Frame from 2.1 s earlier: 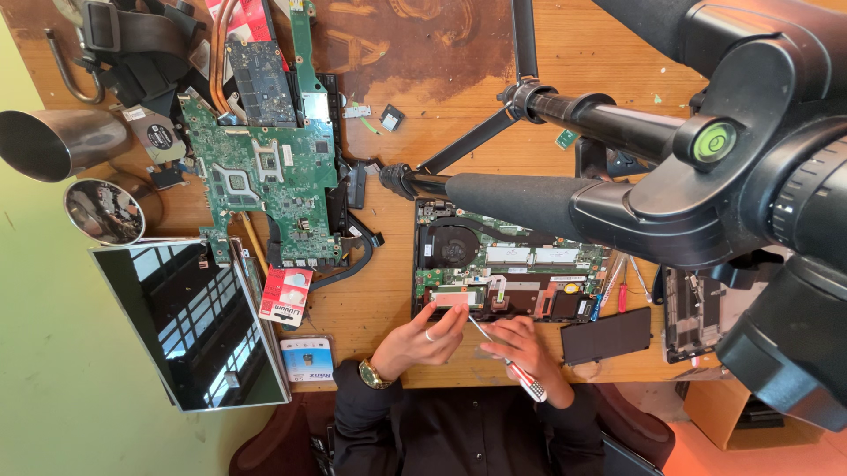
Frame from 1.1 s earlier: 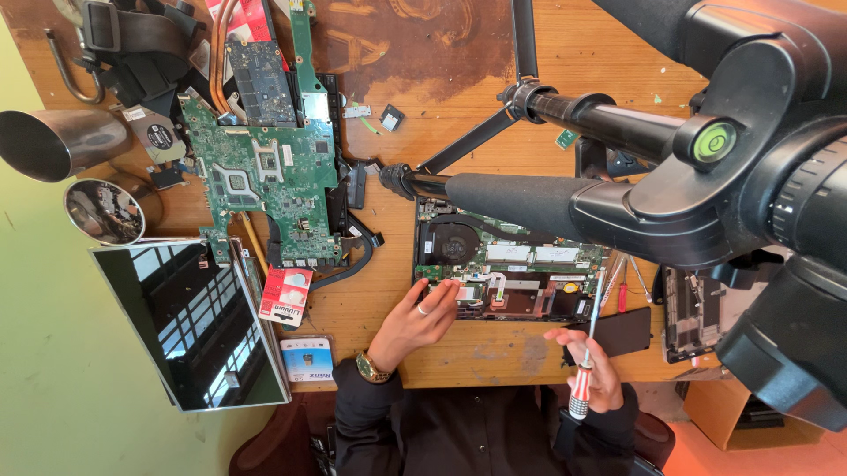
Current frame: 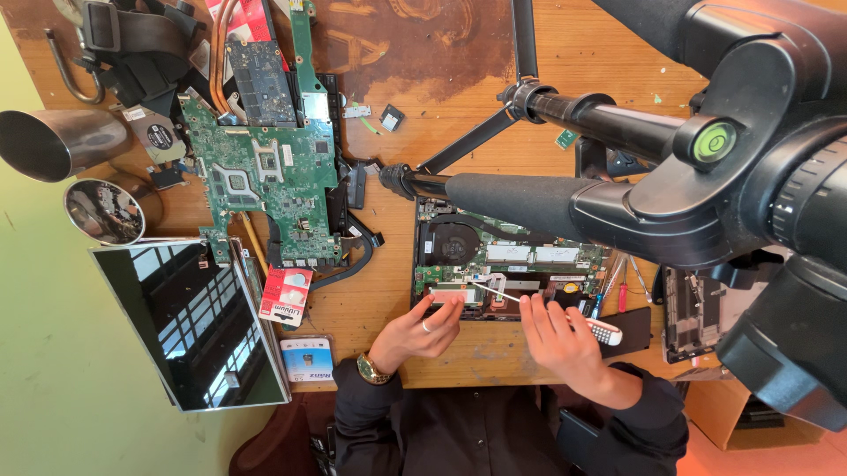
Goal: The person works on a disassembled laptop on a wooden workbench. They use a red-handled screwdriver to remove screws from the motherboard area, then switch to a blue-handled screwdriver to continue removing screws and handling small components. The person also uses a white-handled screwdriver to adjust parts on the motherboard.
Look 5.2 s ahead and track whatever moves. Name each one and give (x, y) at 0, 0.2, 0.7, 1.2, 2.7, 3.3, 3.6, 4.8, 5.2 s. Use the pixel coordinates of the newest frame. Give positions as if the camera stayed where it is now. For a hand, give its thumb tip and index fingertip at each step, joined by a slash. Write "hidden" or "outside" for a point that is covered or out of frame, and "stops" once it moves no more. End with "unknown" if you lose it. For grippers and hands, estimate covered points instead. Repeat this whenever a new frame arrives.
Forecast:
screwdriver with red and white patterned handle: (566, 320) (562, 313) (556, 269) (563, 289) (558, 296) (551, 349) (534, 354) (503, 341) (512, 354)
right hand: (540, 314)/(528, 292) (534, 313)/(523, 291) (530, 281)/(518, 269) (539, 295)/(525, 278) (536, 301)/(523, 292) (539, 343)/(536, 331) (516, 341)/(514, 326) (498, 328)/(500, 314) (509, 329)/(498, 320)

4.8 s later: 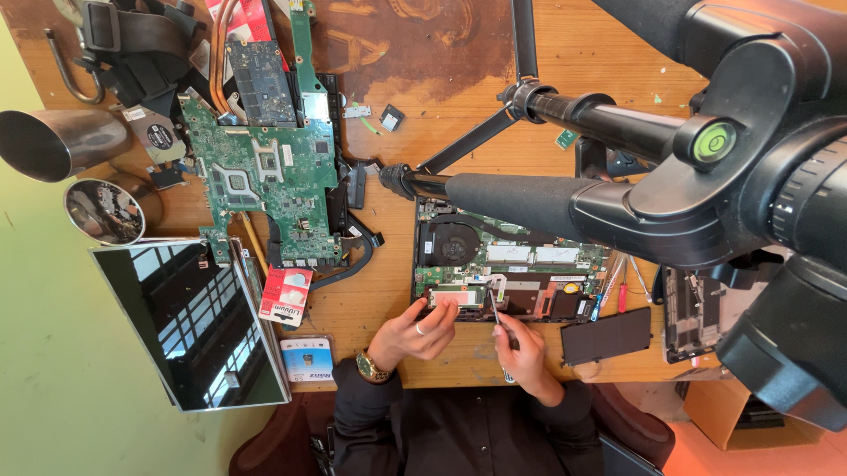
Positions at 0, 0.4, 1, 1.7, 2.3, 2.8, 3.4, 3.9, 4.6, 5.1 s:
screwdriver with red and white patterned handle: (503, 341) (512, 354) (511, 354) (507, 354) (541, 333) (541, 301) (538, 298) (538, 300) (543, 309) (599, 305)
left hand: (448, 320)/(441, 319) (444, 315)/(442, 311) (472, 304)/(463, 283) (467, 296)/(474, 279) (471, 298)/(477, 280) (457, 313)/(452, 301) (441, 317)/(446, 304) (440, 321)/(444, 307) (447, 304)/(454, 289) (464, 295)/(471, 279)
right hand: (498, 328)/(499, 314) (509, 329)/(498, 320) (509, 329)/(497, 318) (507, 334)/(494, 325) (513, 323)/(515, 314) (490, 302)/(487, 288) (491, 301)/(482, 288) (489, 299)/(481, 289) (507, 303)/(502, 293) (621, 270)/(644, 273)

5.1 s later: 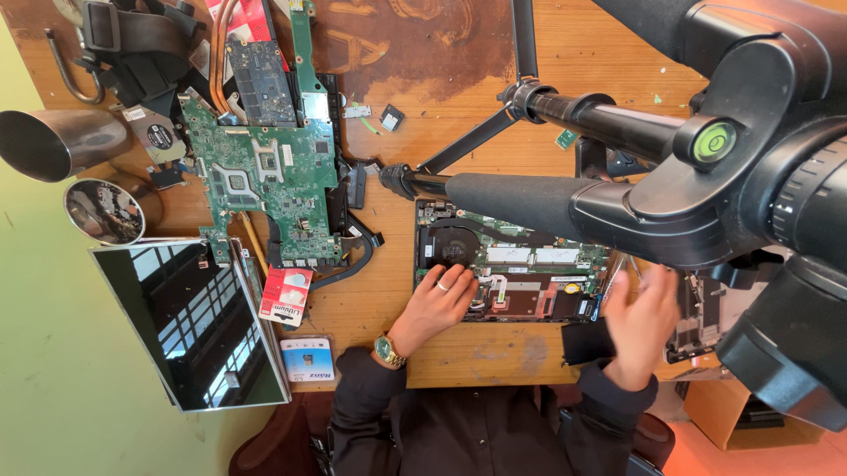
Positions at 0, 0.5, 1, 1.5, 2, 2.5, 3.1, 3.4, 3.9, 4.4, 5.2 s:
screwdriver with red and white patterned handle: (599, 306) (653, 303) stops
left hand: (464, 295)/(471, 279) (465, 293)/(471, 279) (467, 287)/(470, 277) (468, 288)/(469, 278) (455, 281)/(463, 273) (456, 279)/(463, 272) (441, 266)/(438, 263) stops
right hand: (621, 271)/(643, 274) (489, 301)/(489, 288) (478, 290)/(482, 282) stops

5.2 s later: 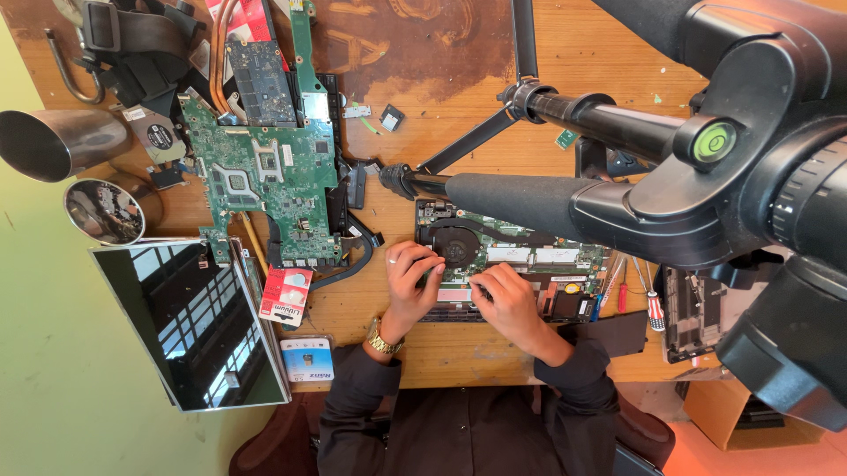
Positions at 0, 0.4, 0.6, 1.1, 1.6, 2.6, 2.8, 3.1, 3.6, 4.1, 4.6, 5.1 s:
flat black rectangular panel: (609, 335) (609, 335) (609, 335) (609, 335) (609, 335) (598, 340) (598, 340) (601, 346) (612, 360) (607, 352) (603, 348) (590, 348)
left hand: (444, 263)/(440, 260) (443, 263)/(440, 260) (444, 263)/(441, 259) (447, 263)/(442, 260) (471, 281)/(448, 246) (498, 352)/(509, 327) (499, 351)/(513, 326) (503, 352)/(515, 327) (546, 381)/(568, 368) (565, 372)/(575, 353) (545, 360)/(560, 350) (627, 303)/(629, 289)
right hand: (474, 285)/(476, 279) (473, 285)/(476, 279) (473, 285)/(473, 278) (472, 286)/(471, 279) (505, 309)/(512, 299) (587, 367)/(599, 324) (585, 367)/(595, 326) (585, 371)/(597, 344) (600, 385)/(613, 360) (619, 364)/(630, 338) (685, 277)/(694, 284) (669, 299)/(662, 295)

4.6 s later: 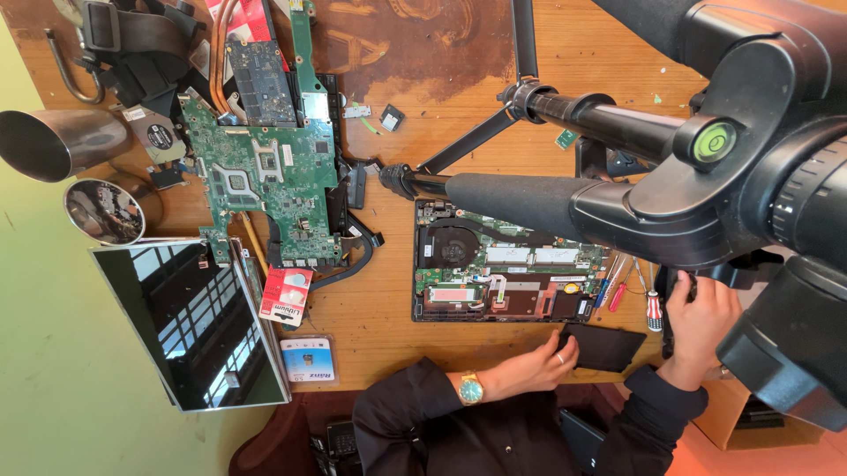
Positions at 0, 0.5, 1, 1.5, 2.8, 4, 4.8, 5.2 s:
screwdriver with red and white patterned handle: (652, 301) (654, 308) hidden hidden (656, 322) hidden hidden hidden
left hand: (544, 359)/(560, 350) (626, 302)/(628, 288) (622, 265)/(624, 258) (617, 264)/(621, 256) (586, 254)/(596, 242) (618, 240)/(622, 239) (646, 227)/(661, 203) (646, 218)/(660, 194)
right hand: (684, 276)/(693, 284) (668, 298)/(661, 295) (618, 287)/(633, 266) (621, 280)/(636, 266) (609, 260)/(616, 256) (624, 262)/(632, 253) (617, 262)/(623, 256) (613, 262)/(621, 248)

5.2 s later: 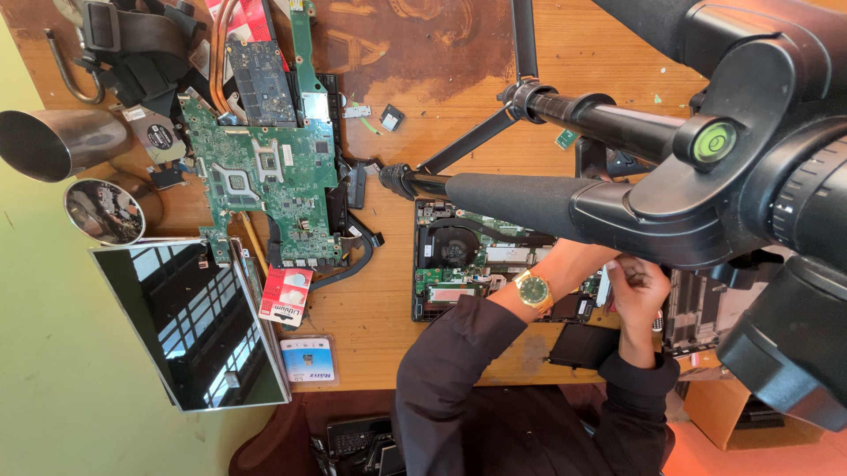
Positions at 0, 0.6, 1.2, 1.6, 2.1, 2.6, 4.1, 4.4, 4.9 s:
left hand: (646, 218)/(659, 194) (643, 220)/(656, 193) (653, 219)/(663, 191) (646, 237)/(662, 213) (646, 252)/(656, 237) (645, 284)/(646, 256) (562, 255)/(561, 248) stops
right hand: (612, 262)/(621, 248) (614, 259)/(619, 243) (630, 259)/(631, 252) (612, 265)/(626, 251) (619, 266)/(633, 259) (646, 276)/(651, 266) (641, 268)/(649, 265) (634, 272)/(641, 266) (622, 280)/(630, 277)

